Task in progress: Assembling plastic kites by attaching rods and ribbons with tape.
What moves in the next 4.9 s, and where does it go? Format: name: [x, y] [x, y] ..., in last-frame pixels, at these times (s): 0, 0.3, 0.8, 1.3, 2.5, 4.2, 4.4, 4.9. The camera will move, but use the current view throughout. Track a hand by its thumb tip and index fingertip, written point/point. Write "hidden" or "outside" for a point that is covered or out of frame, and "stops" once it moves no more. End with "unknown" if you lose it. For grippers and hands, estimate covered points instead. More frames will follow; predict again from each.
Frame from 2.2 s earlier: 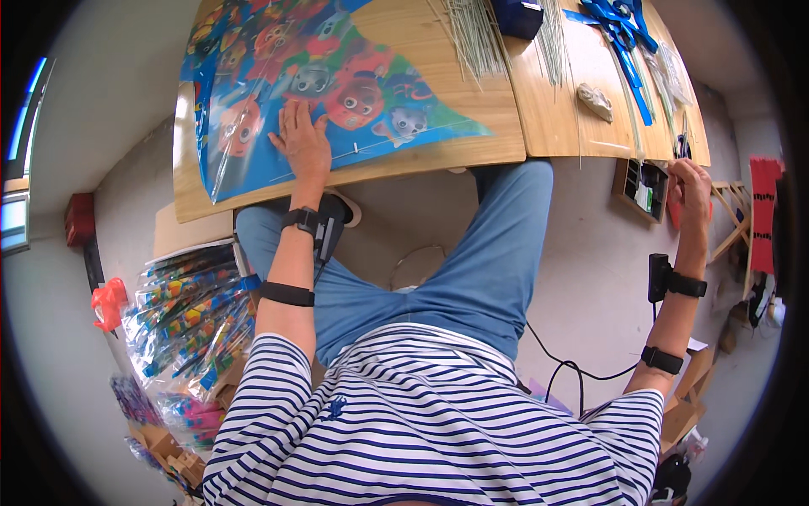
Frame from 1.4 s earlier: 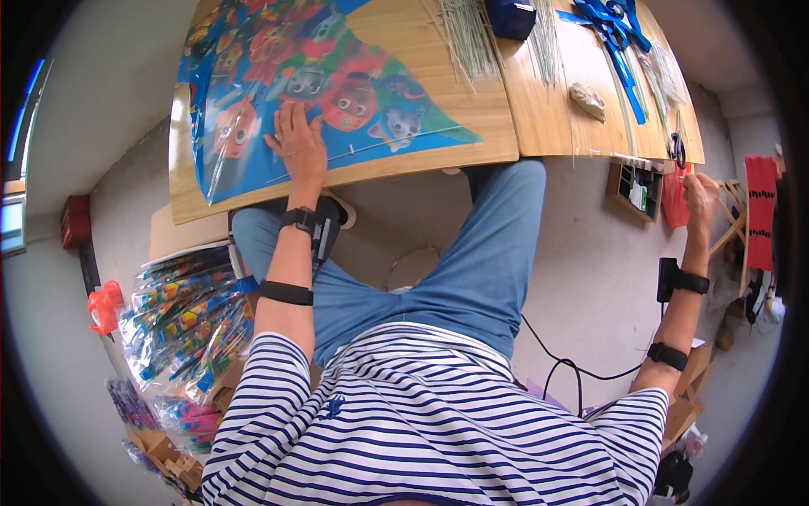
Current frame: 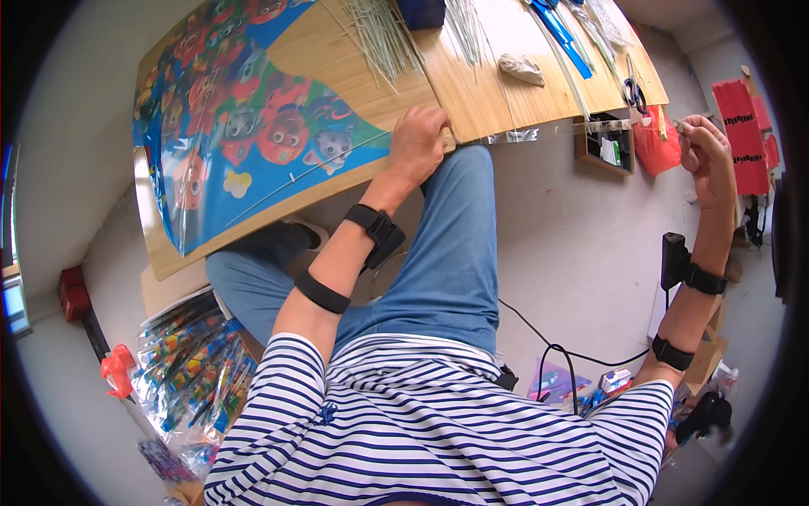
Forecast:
long clear tape strip: [569, 128] [573, 128] [576, 135] [557, 138] [382, 105] [344, 151] [364, 207] [353, 262]
left hand: [441, 136]/[445, 126] [439, 131]/[445, 124] [449, 163]/[455, 148] [389, 180]/[388, 176] [241, 197]/[240, 193] [196, 235]/[188, 234] [216, 241]/[206, 245] [249, 289]/[240, 291]
right hand: [687, 124]/[685, 126] [696, 128]/[692, 126] [707, 104]/[689, 76] [743, 89]/[714, 58] [693, 39]/[653, 14] [600, 83]/[594, 57] [564, 133]/[564, 118] [484, 207]/[483, 204]

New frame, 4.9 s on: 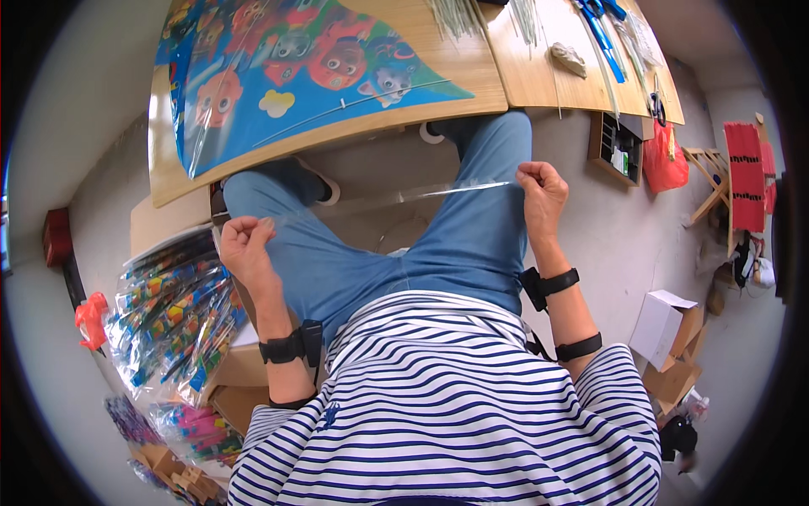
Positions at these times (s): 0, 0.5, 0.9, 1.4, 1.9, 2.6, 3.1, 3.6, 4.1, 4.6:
long clear tape strip: [398, 197] [396, 214] [400, 210] [404, 218] [405, 226] stops
left hand: [266, 220]/[254, 221] [276, 244]/[264, 244] [285, 240]/[274, 241] [285, 244]/[265, 244] [281, 158]/[275, 150] [320, 119]/[323, 115] [323, 116]/[322, 114] [323, 118]/[325, 114] [340, 111]/[340, 103] [340, 111]/[340, 103]
right hand: [521, 173]/[521, 169] [523, 179]/[524, 175] [520, 181]/[522, 178] [518, 185]/[524, 187] [506, 106]/[507, 107] [476, 94]/[478, 90] [472, 90]/[478, 90] [459, 93]/[479, 94] stops

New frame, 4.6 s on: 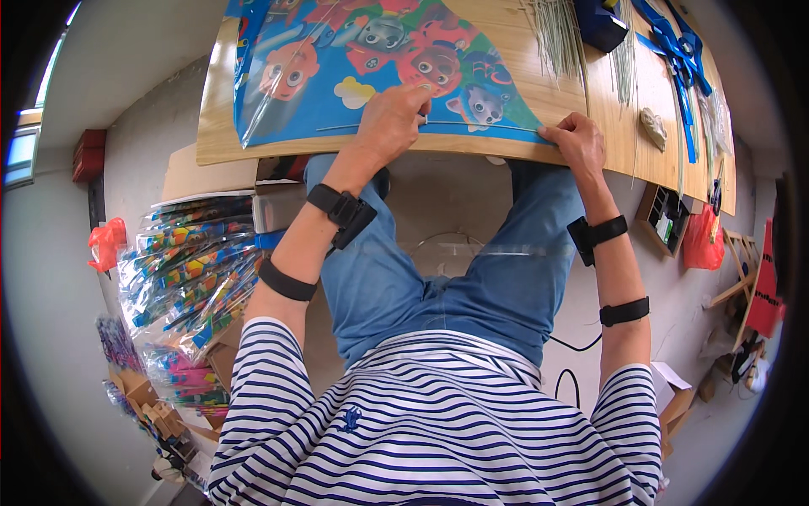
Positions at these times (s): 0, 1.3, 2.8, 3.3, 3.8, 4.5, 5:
left hand: [420, 118]/[422, 109] [420, 113]/[418, 108] [315, 128]/[311, 122] [315, 133]/[309, 131] [316, 129]/[309, 127] [289, 185]/[287, 184] [306, 240]/[307, 235]

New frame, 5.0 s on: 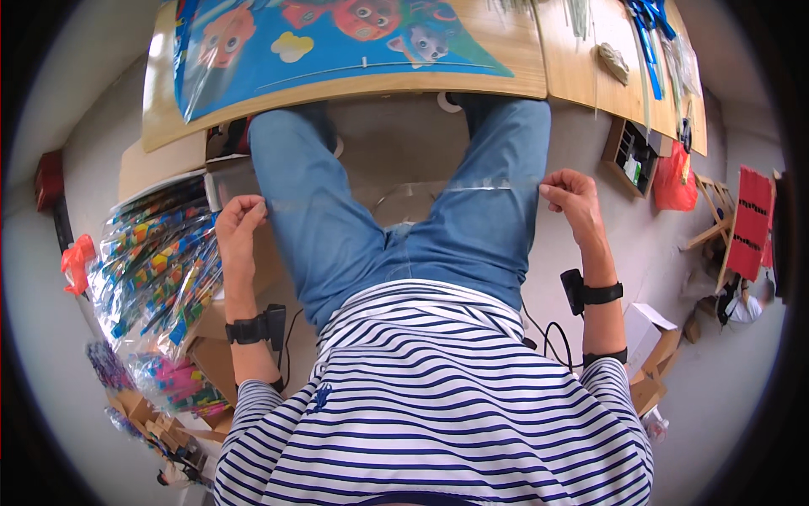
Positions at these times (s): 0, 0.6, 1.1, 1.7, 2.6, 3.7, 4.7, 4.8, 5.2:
long clear tape strip: [407, 190] [421, 182] [422, 186] [421, 181] [376, 81] [393, 80] [379, 88] [380, 88] [369, 71]
left hand: [263, 204]/[264, 199] [284, 200]/[279, 195] [286, 201]/[280, 197] [274, 200]/[268, 202] [229, 91]/[219, 81] [249, 92]/[238, 85] [243, 90]/[234, 82] [243, 90]/[234, 81] [219, 80]/[210, 73]
right hand: [547, 187]/[546, 186] [547, 180]/[550, 184] [553, 184]/[555, 187] [575, 174]/[577, 178] [522, 73]/[520, 76] [525, 73]/[526, 79] [516, 75]/[520, 78] [516, 74]/[520, 78] [525, 51]/[523, 56]

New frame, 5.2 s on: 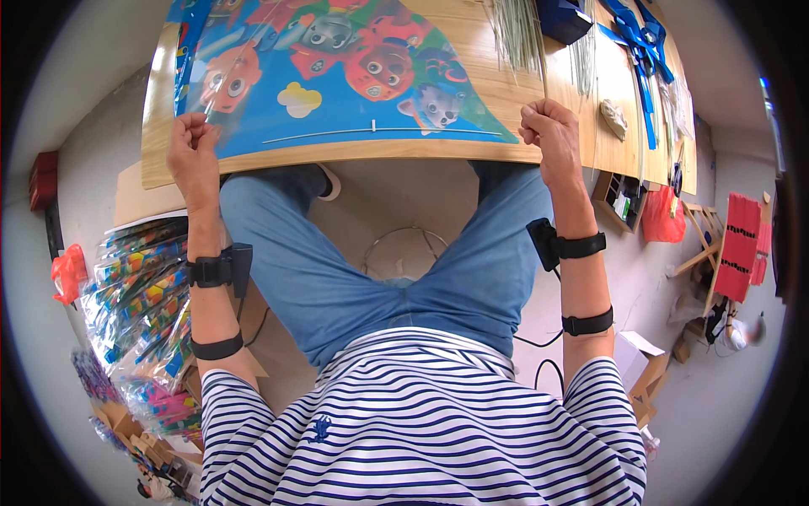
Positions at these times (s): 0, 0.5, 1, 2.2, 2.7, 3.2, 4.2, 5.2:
long clear tape strip: [364, 120] [362, 125] [363, 126] [375, 135] stops
left hand: [214, 129]/[204, 121] [213, 132]/[202, 123] [214, 131]/[204, 122] [241, 142]/[232, 131] stops
right hand: [522, 110]/[520, 116] [512, 115]/[512, 120] [511, 114]/[510, 120] [514, 128]/[516, 131] [510, 130]/[515, 136] [509, 130]/[515, 135] stops

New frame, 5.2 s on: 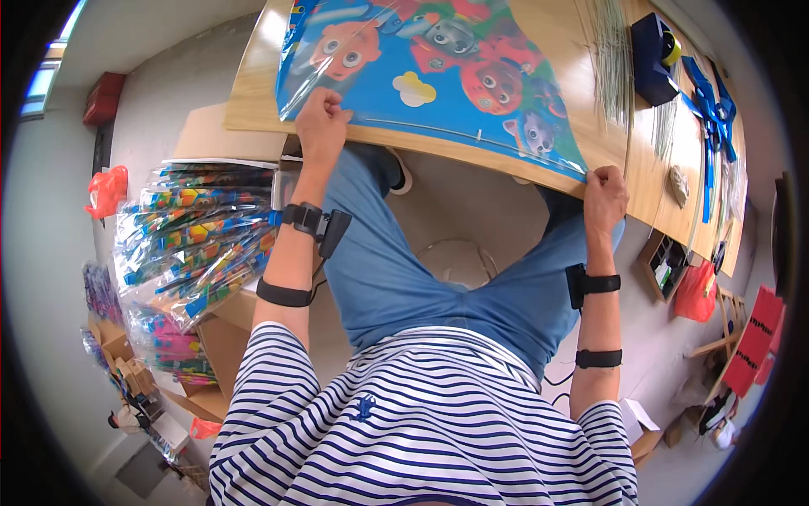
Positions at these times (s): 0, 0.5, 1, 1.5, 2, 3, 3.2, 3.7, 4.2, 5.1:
left hand: [346, 113]/[336, 102] [352, 133]/[360, 120] [357, 137]/[366, 126] [354, 137]/[364, 126] [448, 130]/[444, 128] [449, 144]/[453, 130] [467, 165]/[478, 131] [418, 160]/[397, 116] [352, 149]/[325, 116] [410, 180]/[402, 147]
right hand: [593, 173]/[597, 176] [418, 119]/[417, 114] [399, 118]/[397, 116] [467, 126]/[466, 126] [488, 133]/[487, 133] [573, 172]/[581, 160] [475, 182]/[490, 135] [507, 195]/[537, 151] [647, 143]/[650, 139] [660, 92]/[657, 97]

